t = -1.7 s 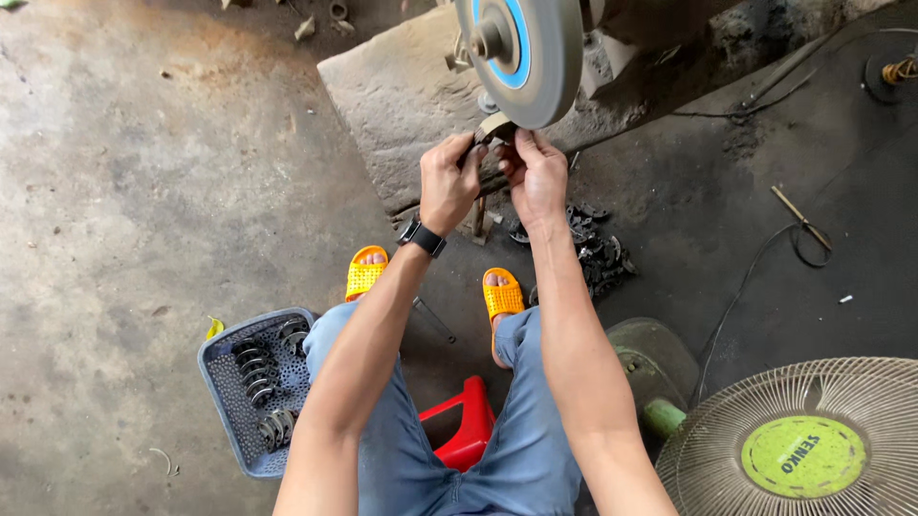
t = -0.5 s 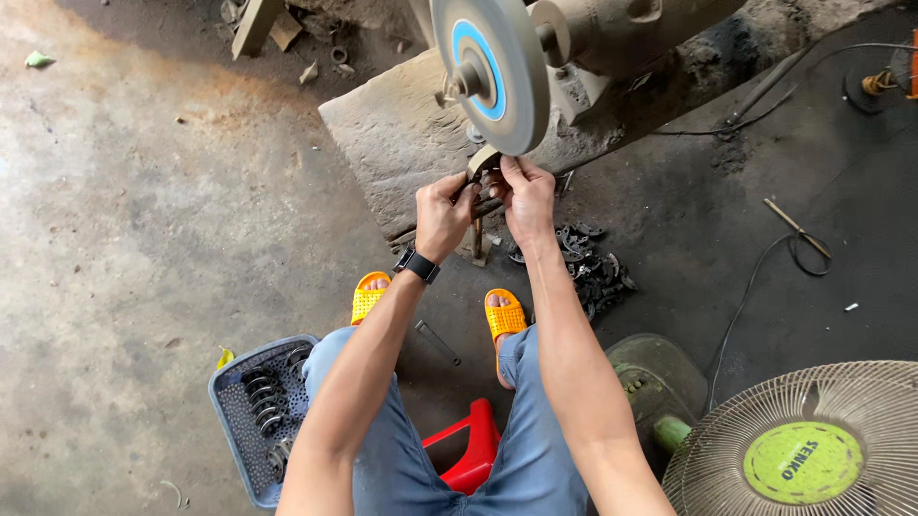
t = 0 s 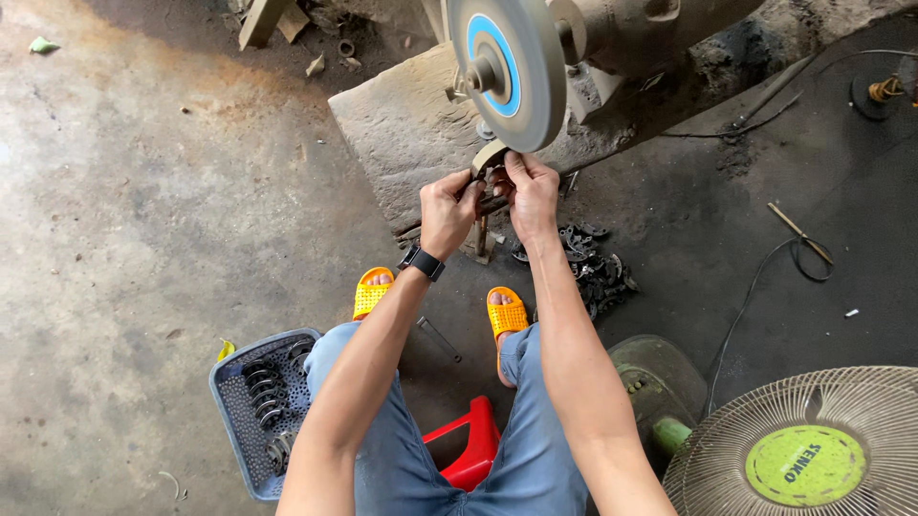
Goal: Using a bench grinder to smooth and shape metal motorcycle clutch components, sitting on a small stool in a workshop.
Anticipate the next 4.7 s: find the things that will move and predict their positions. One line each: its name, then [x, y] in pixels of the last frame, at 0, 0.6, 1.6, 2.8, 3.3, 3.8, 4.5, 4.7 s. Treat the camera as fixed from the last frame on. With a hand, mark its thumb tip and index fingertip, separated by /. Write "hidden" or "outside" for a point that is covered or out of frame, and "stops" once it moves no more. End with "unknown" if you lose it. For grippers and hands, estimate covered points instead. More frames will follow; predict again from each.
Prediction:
curved metal clutch shoe: [488, 155] [477, 153] [483, 156] [516, 156] [500, 159] [521, 157] [500, 158] [512, 157]
left hand: [481, 186]/[483, 183] [459, 185]/[463, 180] [463, 181]/[461, 170] [505, 158]/[506, 161] [485, 175]/[484, 168] [507, 161]/[509, 161] [486, 173]/[484, 164] [494, 171]/[495, 165]
right hand: [509, 154]/[499, 154] [492, 157]/[484, 155] [501, 166]/[495, 160] [543, 162]/[531, 164] [523, 172]/[514, 172] [548, 161]/[536, 163] [524, 169]/[514, 170] [535, 165]/[525, 167]

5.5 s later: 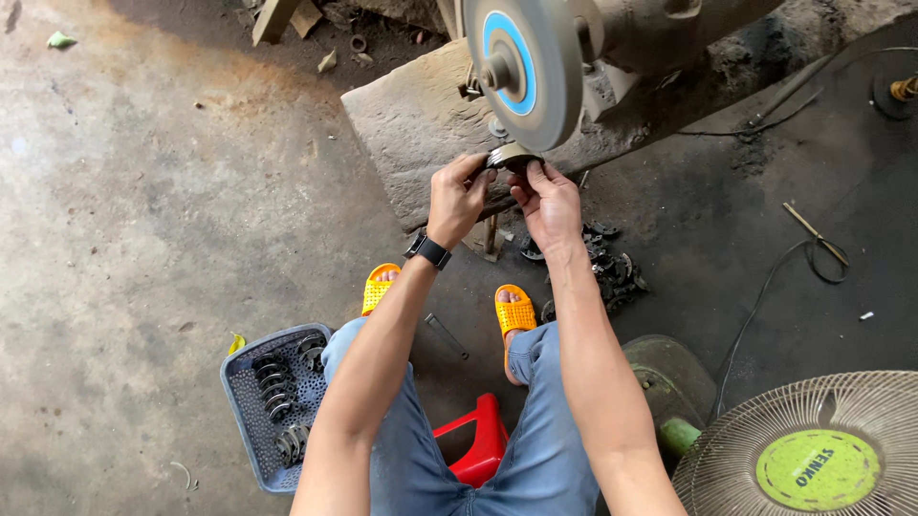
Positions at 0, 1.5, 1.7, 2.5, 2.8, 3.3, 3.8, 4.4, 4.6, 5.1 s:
curved metal clutch shoe: [511, 155] [525, 153] [497, 147] [514, 147] [486, 145] [529, 154] [483, 151] [495, 150] [489, 151] [509, 149]
left hand: [496, 171]/[496, 161] [511, 158]/[512, 155] [485, 167]/[485, 161] [506, 161]/[505, 159] [473, 173]/[474, 172] [514, 164]/[514, 159] [467, 178]/[466, 170] [482, 184]/[484, 175] [475, 186]/[479, 180] [496, 170]/[498, 162]
right hand: [535, 163]/[525, 163] [548, 155]/[537, 153] [521, 154]/[512, 151] [542, 147]/[532, 146] [508, 152]/[500, 150] [551, 159]/[540, 156] [503, 160]/[496, 155] [513, 153]/[507, 149] [507, 155]/[500, 151] [536, 154]/[523, 151]

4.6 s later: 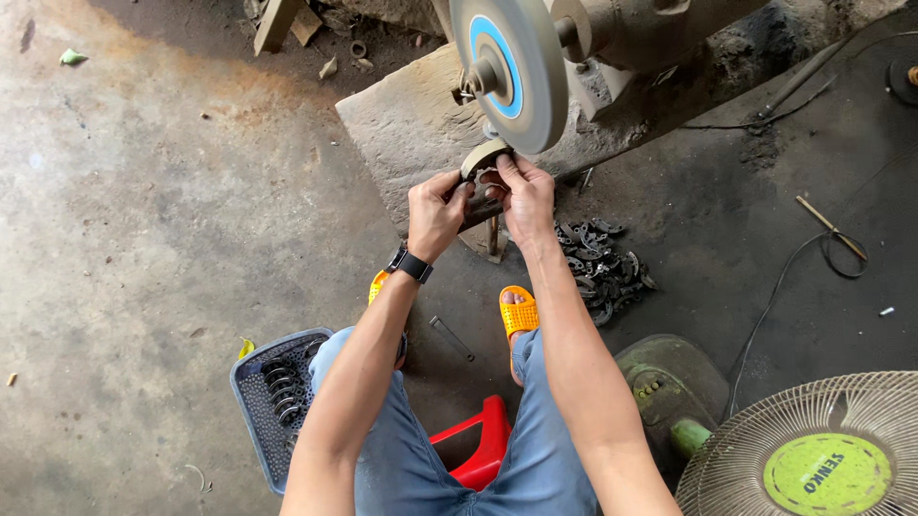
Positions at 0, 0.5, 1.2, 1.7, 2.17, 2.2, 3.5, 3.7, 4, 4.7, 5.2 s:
curved metal clutch shoe: [483, 155] [503, 153] [502, 155] [489, 151] [499, 152] [494, 152] [540, 161] [537, 160] [507, 161] stops
left hand: [470, 191]/[474, 184] [491, 174]/[492, 166] [485, 173]/[486, 165] [475, 172]/[474, 166] [489, 170]/[491, 167] [484, 172]/[485, 168] [513, 166]/[518, 169] [515, 168]/[518, 169] [498, 181]/[500, 179] [488, 182]/[490, 173] [501, 174]/[502, 169]
right hand: [502, 158]/[495, 155] [530, 156]/[518, 153] [523, 165]/[515, 160] [514, 161]/[506, 157] [528, 153]/[519, 152] [521, 154]/[513, 152] [551, 171]/[540, 173] [551, 167]/[541, 172] [531, 160]/[525, 166] [527, 168]/[518, 168] [537, 161]/[528, 160]

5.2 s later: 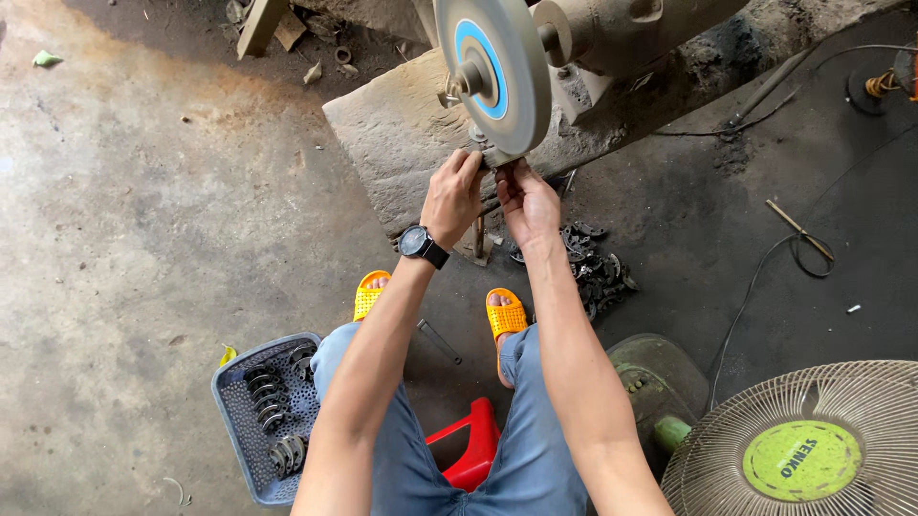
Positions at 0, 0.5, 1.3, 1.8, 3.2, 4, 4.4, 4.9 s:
curved metal clutch shoe: [499, 158] [480, 173] [413, 366] [206, 438] [301, 450] hidden hidden hidden
curved metal clutch shoe: hidden hidden hidden hidden hidden [569, 260] [586, 259] [505, 183]
left hand: [487, 172]/[488, 166] [462, 201]/[461, 193] [427, 409]/[419, 389] [239, 450]/[230, 453] [338, 427]/[329, 429] unknown
right hand: [522, 160]/[513, 159] [496, 171]/[491, 171] [423, 338]/[416, 331] [485, 292]/[486, 291] [606, 297]/[598, 297] [550, 272]/[572, 272] [581, 255]/[578, 272] [533, 177]/[524, 193]

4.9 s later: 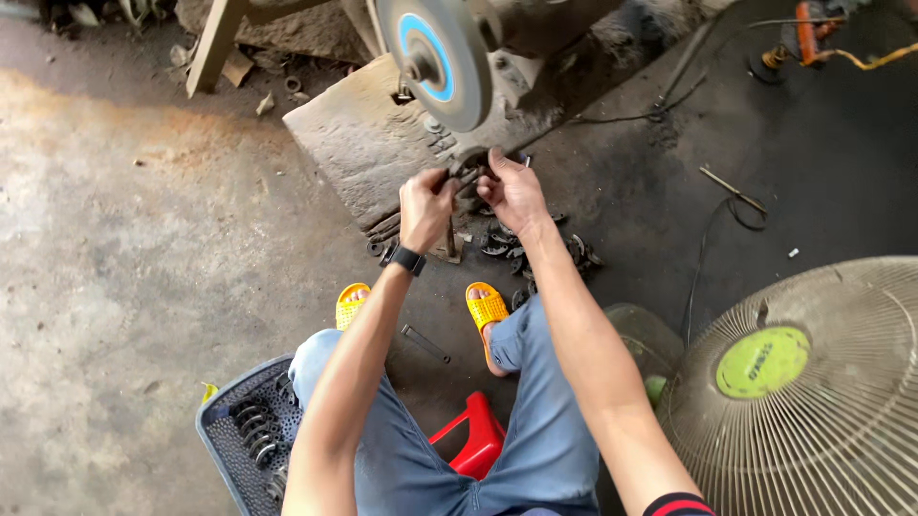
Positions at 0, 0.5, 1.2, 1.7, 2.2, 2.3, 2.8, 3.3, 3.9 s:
curved metal clutch shoe: [468, 161] [451, 141] [444, 137] [448, 136] [446, 141] [445, 136] [441, 135] [427, 138] [435, 139]
left hand: [462, 187]/[461, 187] [441, 155]/[441, 161] [435, 147]/[436, 152] [439, 147]/[441, 152] [438, 155]/[439, 162] [436, 156]/[438, 164] [433, 153]/[435, 162] [418, 161]/[420, 164] [430, 164]/[432, 170]
right hand: [492, 152]/[486, 169] [474, 140]/[466, 144] [467, 132]/[457, 137] [474, 132]/[465, 138] [467, 131]/[460, 135] [464, 131]/[458, 134] [463, 131]/[457, 134] [448, 137]/[442, 140] [455, 134]/[449, 136]

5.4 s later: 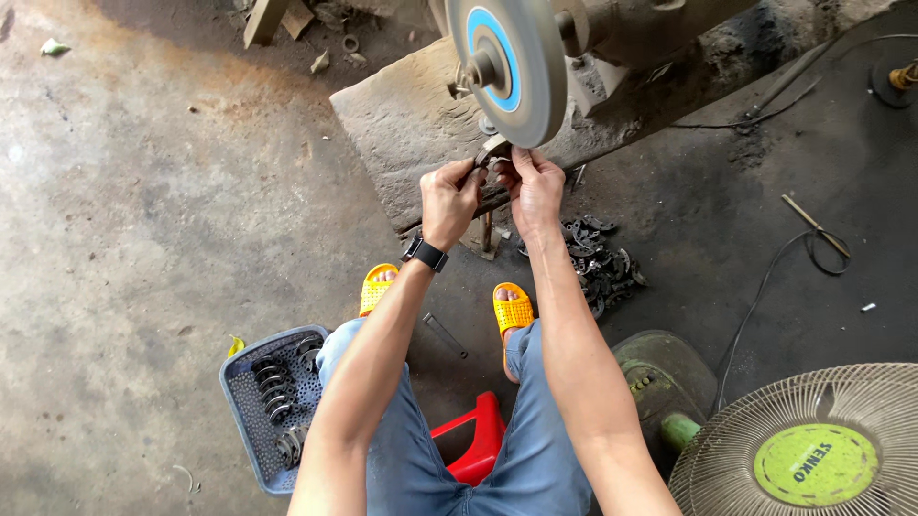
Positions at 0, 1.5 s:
curved metal clutch shoe: [493, 148] [471, 158]
left hand: [480, 174]/[484, 176] [451, 184]/[454, 177]
right hand: [516, 145]/[509, 145] [488, 160]/[481, 158]

